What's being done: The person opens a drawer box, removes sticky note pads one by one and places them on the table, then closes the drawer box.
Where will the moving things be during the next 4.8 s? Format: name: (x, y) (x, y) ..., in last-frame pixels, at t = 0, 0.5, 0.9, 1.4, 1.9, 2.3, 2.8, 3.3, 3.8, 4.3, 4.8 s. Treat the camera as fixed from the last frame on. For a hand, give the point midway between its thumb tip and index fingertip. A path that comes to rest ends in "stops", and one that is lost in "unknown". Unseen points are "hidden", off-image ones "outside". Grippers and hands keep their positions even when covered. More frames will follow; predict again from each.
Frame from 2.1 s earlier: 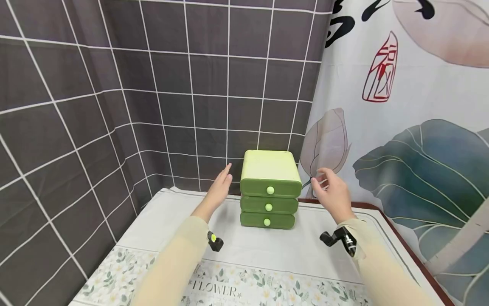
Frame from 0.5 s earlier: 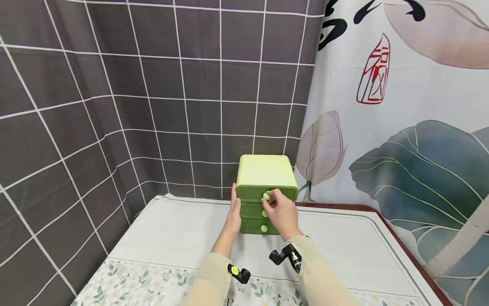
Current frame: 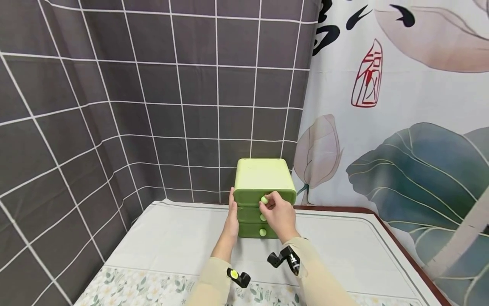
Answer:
green drawer with round knob: (264, 199) (264, 199) (265, 200) (265, 201) (266, 204) (266, 209) (267, 212) (267, 215) (268, 218) stops
left hand: (235, 195) (233, 195) (234, 196) (234, 196) (233, 196) (233, 197) (233, 198) (233, 205) (233, 206) (232, 201) (233, 201)
right hand: (266, 202) (266, 203) (266, 202) (267, 205) (269, 209) (268, 213) (269, 217) (270, 220) (271, 224) stops

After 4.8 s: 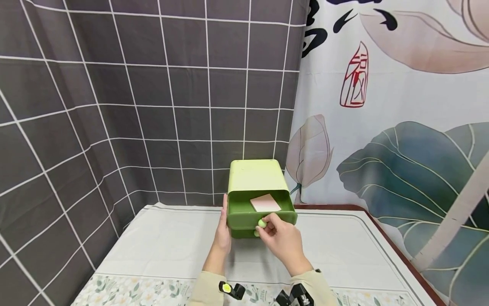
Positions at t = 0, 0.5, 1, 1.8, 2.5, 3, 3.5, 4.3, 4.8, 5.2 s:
pink sticky note pad: (265, 203) (265, 203) (254, 204) (251, 205) (253, 206) (254, 207) (254, 204) (263, 199) (273, 193) (286, 188)
right hand: (264, 226) (265, 196) (262, 209) (263, 208) (260, 208) (261, 209) (260, 203) (271, 195) (286, 188) (300, 182)

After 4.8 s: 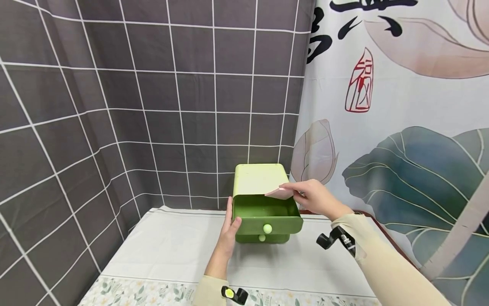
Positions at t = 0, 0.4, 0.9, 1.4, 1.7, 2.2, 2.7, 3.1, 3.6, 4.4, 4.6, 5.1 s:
pink sticky note pad: (280, 194) (292, 189) (307, 191) (314, 205) (314, 212) (313, 223) (311, 228) (309, 233) (311, 239) stops
right hand: (291, 191) (306, 186) (319, 190) (323, 204) (322, 211) (319, 223) (319, 230) (315, 237) (314, 246) (313, 245) (316, 237) (310, 234)

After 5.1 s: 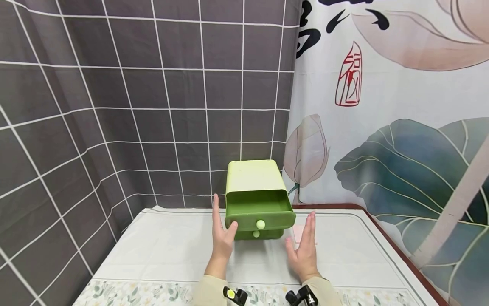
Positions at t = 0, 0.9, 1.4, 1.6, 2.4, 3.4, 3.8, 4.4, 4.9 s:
green drawer with round knob: (261, 223) (260, 221) (258, 213) (258, 211) (257, 203) (256, 200) stops
left hand: (228, 212) (234, 217) (235, 213) (235, 212) (237, 210) (237, 212) (235, 214) (237, 223) (237, 226)
right hand: (303, 228) (287, 228) (284, 224) (283, 223) (282, 217) (283, 216) (287, 215) (278, 226) (267, 225)

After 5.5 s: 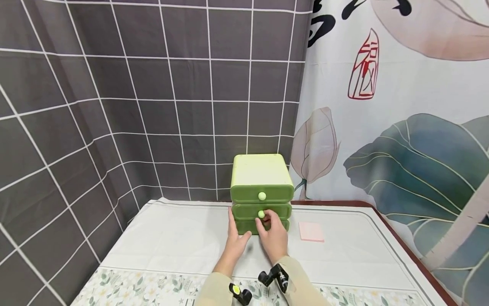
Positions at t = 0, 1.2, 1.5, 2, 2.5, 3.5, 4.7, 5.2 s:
green drawer with round knob: (261, 213) (262, 220) (263, 222) (263, 225) (263, 228) (264, 233) stops
right hand: (264, 217) (265, 225) (266, 227) (266, 231) (266, 234) (267, 240) (266, 212) (261, 221)

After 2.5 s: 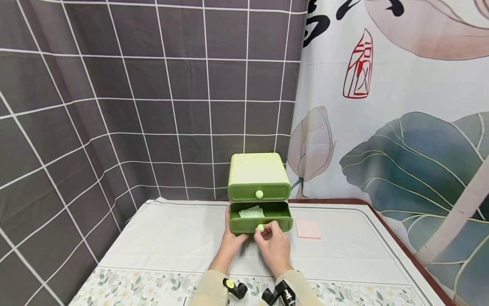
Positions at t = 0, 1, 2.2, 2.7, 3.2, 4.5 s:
right hand: (263, 232) (265, 237) (263, 210) (258, 219) (260, 224) (258, 217)

